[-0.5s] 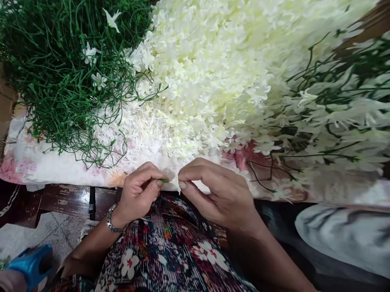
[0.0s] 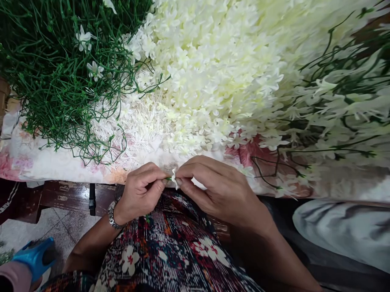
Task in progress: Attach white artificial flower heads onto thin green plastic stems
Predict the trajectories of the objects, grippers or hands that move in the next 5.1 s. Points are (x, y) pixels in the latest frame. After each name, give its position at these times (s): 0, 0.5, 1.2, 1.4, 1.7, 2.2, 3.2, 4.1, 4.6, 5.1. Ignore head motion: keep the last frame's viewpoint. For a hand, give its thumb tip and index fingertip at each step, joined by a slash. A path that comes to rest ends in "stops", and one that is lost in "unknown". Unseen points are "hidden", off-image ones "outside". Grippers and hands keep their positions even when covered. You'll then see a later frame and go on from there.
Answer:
thin green plastic stem: (168, 178) (169, 179) (168, 179) (166, 180) (166, 179) (165, 177) hidden (164, 178) (160, 173) (161, 172)
white artificial flower head: (174, 178) (175, 178) (172, 177) (171, 176) (169, 176) (170, 176) (167, 176) (170, 178) (167, 173) (165, 171)
left hand: (164, 181)/(175, 183) (164, 181)/(173, 186) (165, 180)/(165, 191) (164, 179)/(165, 191) (163, 179)/(162, 191) (160, 179)/(169, 182) (158, 177)/(165, 182) (160, 178)/(166, 181) (158, 174)/(165, 176) (158, 174)/(165, 178)
right hand: (181, 181)/(178, 183) (180, 180)/(178, 183) (178, 178)/(175, 182) (176, 177)/(174, 181) (176, 178)/(171, 180) (178, 182)/(173, 181) (174, 180)/(166, 178) (185, 180)/(177, 173) (174, 178)/(169, 173) (172, 176)/(167, 175)

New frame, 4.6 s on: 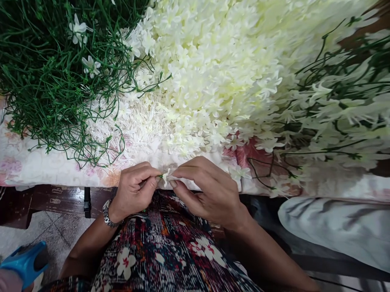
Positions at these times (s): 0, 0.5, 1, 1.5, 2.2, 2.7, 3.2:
thin green plastic stem: (160, 176) (162, 175) (158, 176) (146, 176) (126, 177) (104, 169) (102, 169)
white artificial flower head: (168, 177) (166, 174) (162, 173) (143, 161) (105, 192) (92, 188) (87, 187)
left hand: (158, 178)/(166, 180) (159, 178)/(166, 181) (158, 176)/(162, 185) (147, 166)/(143, 164) (125, 176)/(125, 178) (104, 172)/(102, 172) (99, 171)/(98, 173)
right hand: (176, 182)/(171, 177) (173, 180)/(168, 179) (171, 178)/(165, 177) (172, 184)/(165, 183) (169, 166)/(167, 166) (158, 149)/(155, 149) (146, 161)/(143, 163)

